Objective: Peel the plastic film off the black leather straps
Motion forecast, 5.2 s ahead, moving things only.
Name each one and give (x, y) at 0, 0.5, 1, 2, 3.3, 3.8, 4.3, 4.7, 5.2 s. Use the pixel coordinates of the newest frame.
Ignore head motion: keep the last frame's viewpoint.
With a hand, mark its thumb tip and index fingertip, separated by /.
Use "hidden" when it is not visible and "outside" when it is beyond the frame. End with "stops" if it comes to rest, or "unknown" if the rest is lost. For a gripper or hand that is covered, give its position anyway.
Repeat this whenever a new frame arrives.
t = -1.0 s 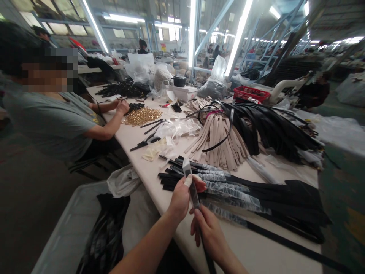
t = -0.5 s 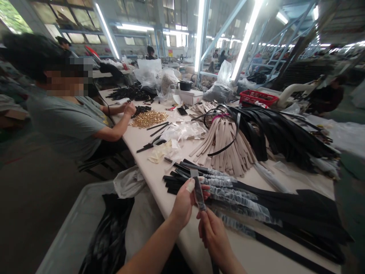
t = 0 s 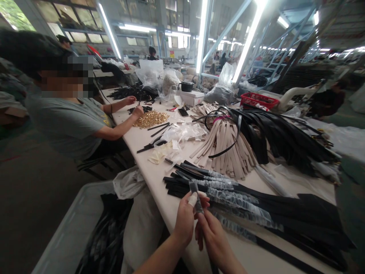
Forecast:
black leather strap: (204, 228) (202, 232) (204, 246) (237, 211) hidden hidden hidden hidden hidden
clear plastic sleeve: (197, 202) (196, 204) (201, 227) (215, 233) hidden hidden hidden hidden hidden
black leather strap: hidden hidden hidden hidden hidden hidden (231, 221) (224, 238) (217, 236)
clear plastic sleeve: hidden hidden hidden hidden hidden (173, 143) (186, 152) (197, 178) (200, 177)
left hand: (197, 194)/(203, 196) (192, 191)/(199, 192) (205, 198)/(209, 208) (223, 222)/(228, 225) (206, 193)/(208, 180) (174, 145)/(171, 145) (189, 169)/(188, 169) (205, 193)/(204, 195) (207, 191)/(208, 194)
right hand: (200, 215)/(196, 220) (198, 213)/(195, 224) (203, 183)/(201, 186) unknown

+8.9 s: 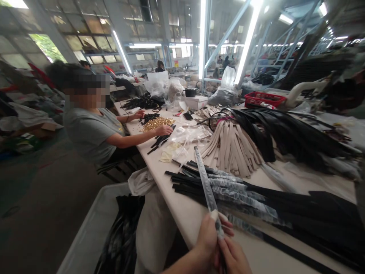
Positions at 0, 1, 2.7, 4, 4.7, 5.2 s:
black leather strap: (216, 221) (204, 209) (243, 189) hidden hidden hidden
clear plastic sleeve: (206, 185) (201, 179) (226, 187) hidden hidden hidden
black leather strap: hidden hidden hidden (257, 129) (237, 163) (213, 206)
clear plastic sleeve: hidden hidden hidden hidden (173, 149) (189, 170)
left hand: (215, 211)/(223, 219) (204, 197)/(210, 202) (198, 186)/(204, 182) (199, 186)/(200, 173) (173, 155)/(173, 154) (191, 171)/(192, 174)

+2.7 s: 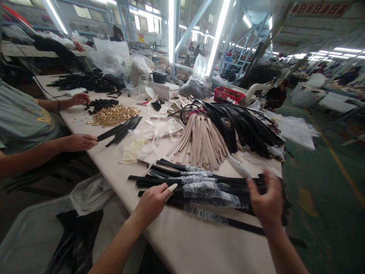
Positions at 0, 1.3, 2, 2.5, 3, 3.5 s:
black leather strap: hidden (225, 126) (209, 164) (186, 220) (190, 228) (188, 239)
clear plastic sleeve: hidden hidden (136, 152) (156, 178) stops
left hand: (168, 194)/(176, 187) (170, 193)/(171, 178) (136, 159)/(136, 158) (160, 180)/(161, 182) (170, 193)/(173, 200) (170, 190)/(173, 197)

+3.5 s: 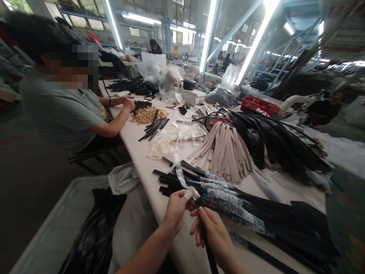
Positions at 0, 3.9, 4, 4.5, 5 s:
black leather strap: (208, 242) (204, 217) (206, 217) (202, 221) (200, 225)
clear plastic sleeve: (181, 175) (195, 181) (201, 184) (197, 191) (193, 196)
left hand: (193, 189)/(195, 198) (204, 203)/(209, 206) (206, 207)/(211, 208) (198, 186)/(207, 194) (193, 195)/(202, 197)

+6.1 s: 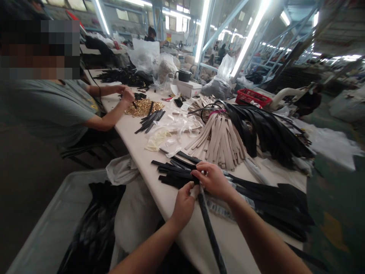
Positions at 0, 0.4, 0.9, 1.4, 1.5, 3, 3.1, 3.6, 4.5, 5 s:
black leather strap: (209, 227) (203, 212) (234, 187) hidden hidden hidden hidden hidden hidden hidden
clear plastic sleeve: (204, 209) (203, 215) (229, 187) (236, 188) (236, 188) hidden hidden hidden hidden hidden
black leather strap: hidden hidden hidden (257, 136) (258, 135) (269, 208) (230, 212) (205, 224) (210, 227) (214, 236)
clear plastic sleeve: hidden hidden hidden hidden hidden (186, 139) (190, 149) (194, 170) (193, 180) (188, 176)
left hand: (199, 186)/(203, 187) (208, 189)/(211, 188) (206, 190)/(215, 183) (222, 193)/(229, 177) (222, 198)/(228, 177) (187, 153)/(184, 154) (192, 164)/(189, 165) (193, 186)/(193, 187) (195, 190)/(195, 195) (191, 186)/(190, 191)
right hand: (195, 172)/(198, 179) (221, 150)/(221, 163) (362, 173)/(359, 174) (260, 149)/(261, 152) (255, 148)/(257, 151) (247, 192)/(241, 191) (216, 186)/(212, 189) (196, 188)/(195, 192) (199, 200)/(198, 206) (201, 201)/(201, 208)

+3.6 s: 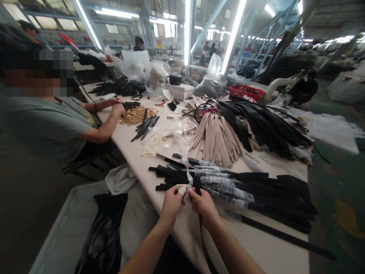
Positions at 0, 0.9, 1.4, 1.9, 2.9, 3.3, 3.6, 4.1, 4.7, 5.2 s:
black leather strap: (201, 225) (207, 227) (211, 236) (213, 240) (206, 230) (208, 236) (202, 222) (203, 218) (193, 215) (197, 208)
clear plastic sleeve: (188, 171) (187, 181) (183, 178) (178, 174) (184, 180) (186, 183) (184, 180) (188, 179) (178, 177) (182, 173)
left hand: (187, 188)/(188, 188) (190, 192)/(191, 196) (186, 188)/(185, 193) (192, 192)/(193, 195) unknown
right hand: (190, 190)/(191, 194) (193, 201)/(195, 207) (196, 201)/(198, 209) (203, 198)/(197, 205) (194, 216)/(191, 224) (200, 217)/(196, 228) (202, 221)/(198, 234) (204, 223)/(198, 234) (199, 227)/(194, 242) (200, 222)/(196, 235)

